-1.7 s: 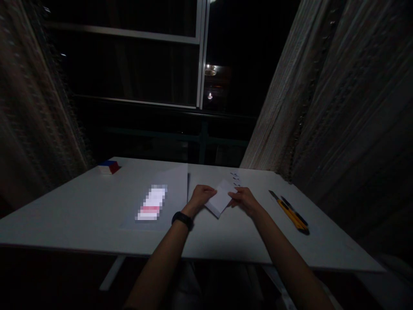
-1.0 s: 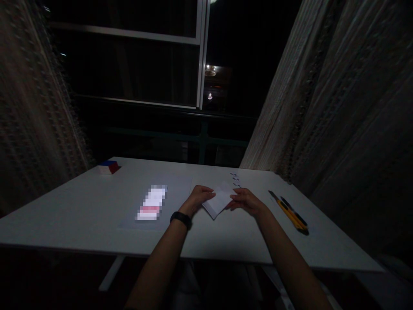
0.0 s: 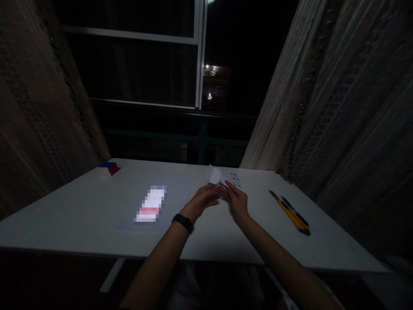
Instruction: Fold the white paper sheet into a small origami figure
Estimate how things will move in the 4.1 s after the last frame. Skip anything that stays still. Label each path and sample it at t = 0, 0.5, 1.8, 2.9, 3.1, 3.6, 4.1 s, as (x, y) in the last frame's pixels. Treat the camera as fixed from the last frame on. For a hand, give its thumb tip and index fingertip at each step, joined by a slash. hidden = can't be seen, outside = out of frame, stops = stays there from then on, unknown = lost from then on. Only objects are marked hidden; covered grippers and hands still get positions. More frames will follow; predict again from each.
folded white paper: (216, 177) (215, 175) (225, 184) (224, 180) (224, 179) (224, 178) (219, 178)
left hand: (217, 186)/(217, 187) (215, 182)/(214, 184) (220, 192)/(218, 186) (213, 186)/(214, 180) (213, 186)/(215, 180) (213, 186)/(215, 181) (209, 184)/(210, 180)
right hand: (227, 188)/(225, 181) (220, 193)/(219, 184) (223, 188)/(225, 190) (218, 183)/(220, 183) (218, 183)/(221, 183) (219, 183)/(224, 185) (218, 184)/(224, 182)

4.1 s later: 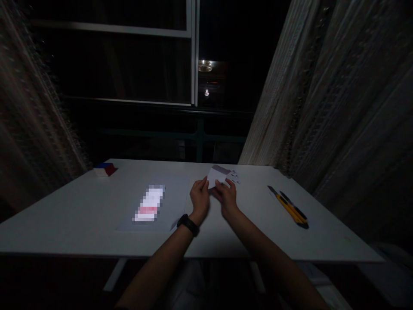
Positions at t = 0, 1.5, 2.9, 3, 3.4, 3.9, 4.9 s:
folded white paper: (217, 176) (229, 176) stops
left hand: (207, 182)/(208, 177) (219, 187)/(220, 190) (217, 186)/(218, 181) (217, 186)/(218, 181) (217, 187)/(217, 181) (222, 186)/(222, 190) (216, 186)/(216, 180)

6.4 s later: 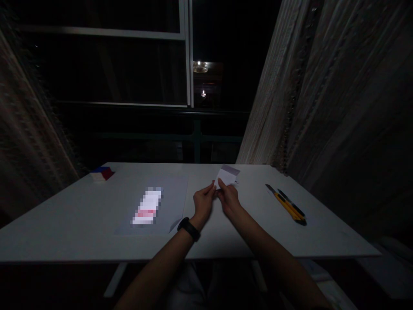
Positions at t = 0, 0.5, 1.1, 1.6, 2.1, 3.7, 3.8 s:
folded white paper: (226, 177) (226, 177) (225, 176) (224, 175) (217, 175) (208, 176) (208, 175)
left hand: (217, 188)/(215, 183) (217, 188)/(214, 183) (219, 188)/(220, 190) (221, 188)/(220, 192) (215, 187)/(215, 193) (210, 185)/(210, 189) (210, 185)/(210, 189)
right hand: (218, 180)/(219, 181) (218, 181)/(219, 182) (219, 182)/(218, 181) (220, 183)/(219, 181) (217, 183)/(220, 189) (211, 190)/(212, 195) (210, 191)/(212, 195)

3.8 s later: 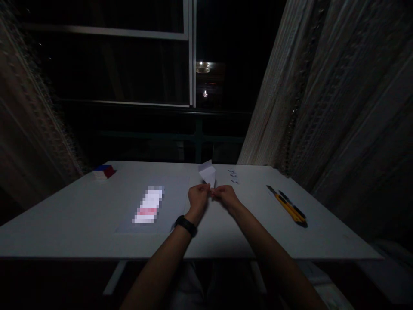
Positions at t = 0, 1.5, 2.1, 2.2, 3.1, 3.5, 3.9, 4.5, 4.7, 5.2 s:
folded white paper: (208, 175) (214, 175) (214, 174) (214, 175) (217, 176) (216, 177) (216, 177) (217, 178) stops
right hand: (210, 190)/(212, 194) (213, 191)/(215, 193) (214, 190)/(217, 193) (214, 189)/(218, 192) (217, 186)/(221, 188) (218, 186)/(220, 187) (218, 186)/(220, 188) (218, 183)/(221, 187) (219, 182)/(222, 187) (220, 184)/(225, 185)

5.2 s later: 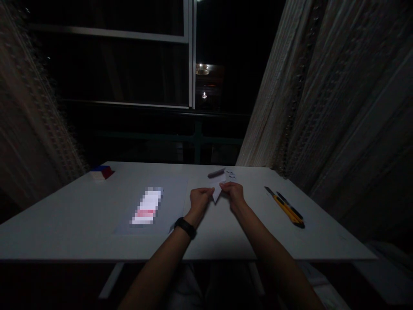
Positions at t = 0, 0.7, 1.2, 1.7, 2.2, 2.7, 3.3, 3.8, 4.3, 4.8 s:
folded white paper: (217, 183) (218, 181) (214, 183) (212, 186) (202, 187) (197, 183) (210, 186) (214, 187) (213, 185) (221, 179)
left hand: (215, 189)/(214, 192) (223, 193)/(219, 200) (218, 194)/(215, 200) (216, 188)/(213, 192) (205, 184)/(202, 190) (205, 185)/(201, 187) (218, 188)/(214, 186) (221, 198)/(216, 189) (221, 196)/(215, 187) (219, 193)/(211, 186)
right hand: (219, 185)/(223, 186) (222, 186)/(225, 184) (236, 180)/(238, 179) (217, 187)/(218, 189) (207, 195)/(211, 201) (205, 197)/(208, 200) (217, 189)/(217, 181) (221, 192)/(222, 180) (219, 190)/(222, 179) (223, 184)/(230, 177)

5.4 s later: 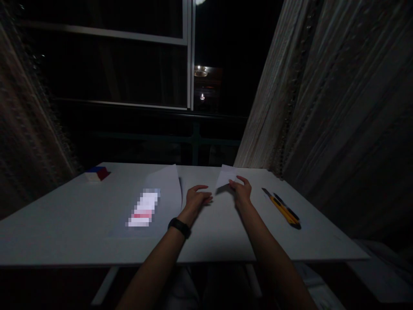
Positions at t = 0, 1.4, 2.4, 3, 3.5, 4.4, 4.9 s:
folded white paper: (226, 177) (215, 183) (209, 190) (209, 189) (206, 184) (212, 199) (212, 202)
left hand: (212, 193)/(207, 187) (202, 181)/(204, 186) (208, 189)/(206, 193) (211, 189)/(207, 188) (210, 188)/(210, 188) (209, 190)/(208, 187) (215, 195)/(213, 188)
right hand: (229, 180)/(237, 177) (226, 180)/(226, 180) (218, 190)/(215, 181) (220, 199)/(215, 192) (217, 190)/(217, 191) (219, 189)/(221, 191) (216, 192)/(219, 192)

